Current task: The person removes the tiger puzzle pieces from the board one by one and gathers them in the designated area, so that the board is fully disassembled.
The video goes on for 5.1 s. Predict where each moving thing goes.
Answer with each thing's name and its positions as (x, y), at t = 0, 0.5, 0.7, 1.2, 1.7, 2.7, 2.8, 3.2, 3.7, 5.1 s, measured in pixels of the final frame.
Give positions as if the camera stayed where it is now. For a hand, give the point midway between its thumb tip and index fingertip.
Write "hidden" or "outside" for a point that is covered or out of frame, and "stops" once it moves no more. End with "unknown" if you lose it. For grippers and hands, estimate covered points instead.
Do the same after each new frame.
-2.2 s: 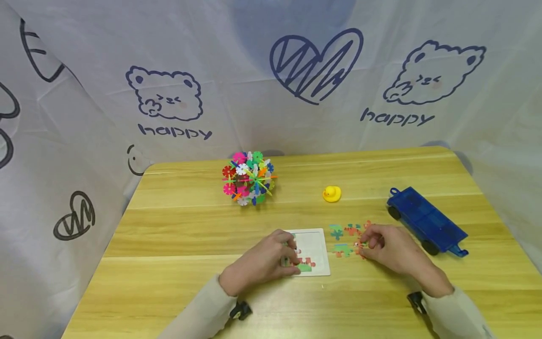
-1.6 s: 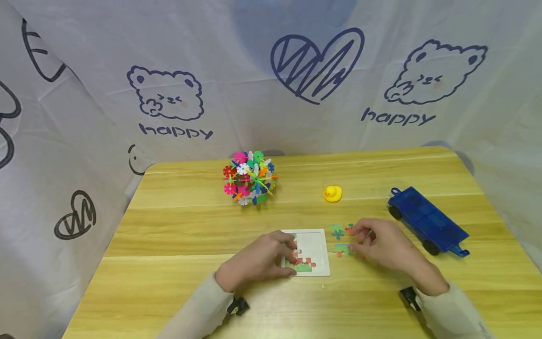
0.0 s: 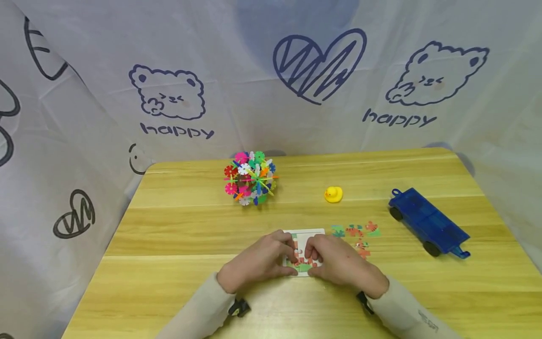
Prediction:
green and orange puzzle edge piece: (305, 266) (304, 265) (310, 263) (331, 257) (351, 254) (380, 246) stops
right hand: (305, 262) (306, 258) (309, 256) (330, 251) (346, 246) (374, 237) (375, 237) (376, 238) (377, 238) (295, 238)

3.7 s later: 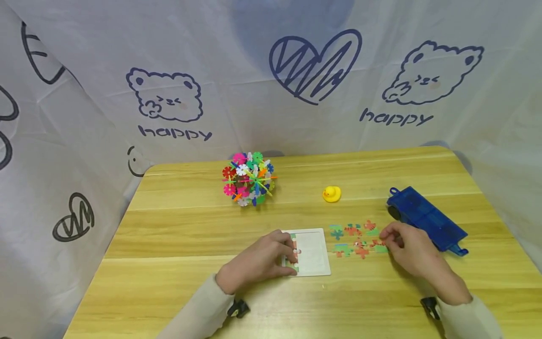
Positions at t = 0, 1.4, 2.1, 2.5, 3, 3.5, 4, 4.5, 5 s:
right hand: (375, 237) (294, 238) (293, 239) (292, 242) (291, 241) (291, 242) (292, 241) (291, 242) (293, 236)

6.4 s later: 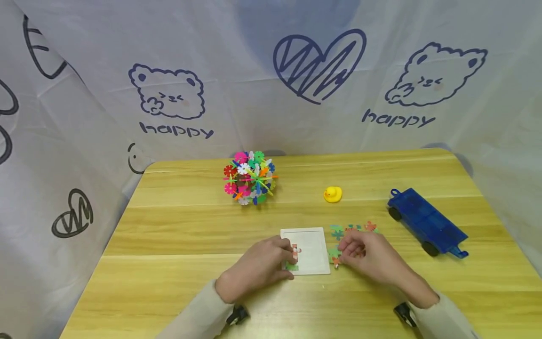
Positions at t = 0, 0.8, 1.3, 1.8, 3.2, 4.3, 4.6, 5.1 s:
green and orange puzzle corner piece: (335, 257) (345, 270) stops
orange and white tiger puzzle piece: (295, 250) (295, 250) (295, 250) (295, 250) (295, 250) (294, 256) (294, 253) (323, 247)
left hand: (291, 267) (291, 265) (291, 265) (293, 255) (288, 251) (288, 252) stops
right hand: (334, 251) (344, 263) (336, 258) (312, 249) (295, 250) (291, 253) (294, 251) (319, 246)

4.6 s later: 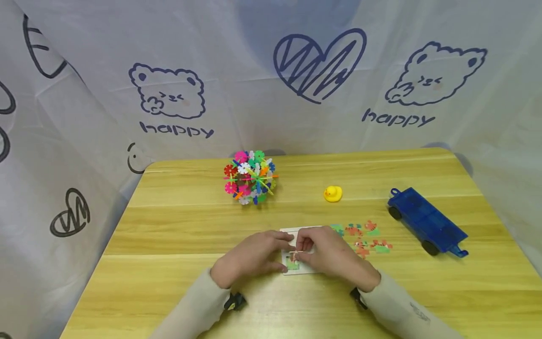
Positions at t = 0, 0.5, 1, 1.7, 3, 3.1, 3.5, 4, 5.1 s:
orange and white tiger puzzle piece: (295, 252) (324, 246) (349, 248) (364, 263) hidden hidden (369, 267) stops
mostly green puzzle corner piece: (292, 265) (292, 265) (292, 265) (292, 265) (292, 265) (292, 265) (292, 265) (292, 265) (310, 256)
right hand: (294, 250) (319, 245) (343, 247) (356, 257) (335, 259) (326, 257) (298, 255) (293, 259) (307, 249)

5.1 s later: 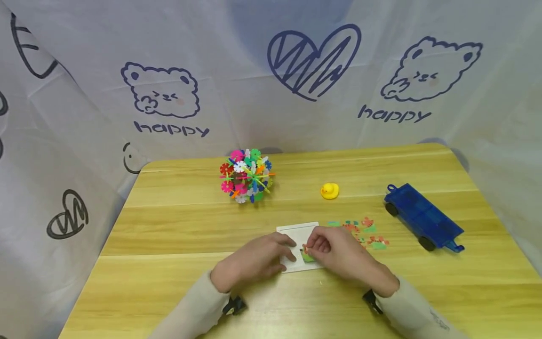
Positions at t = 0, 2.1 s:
mostly green puzzle corner piece: (307, 254) (384, 264)
right hand: (304, 247) (378, 254)

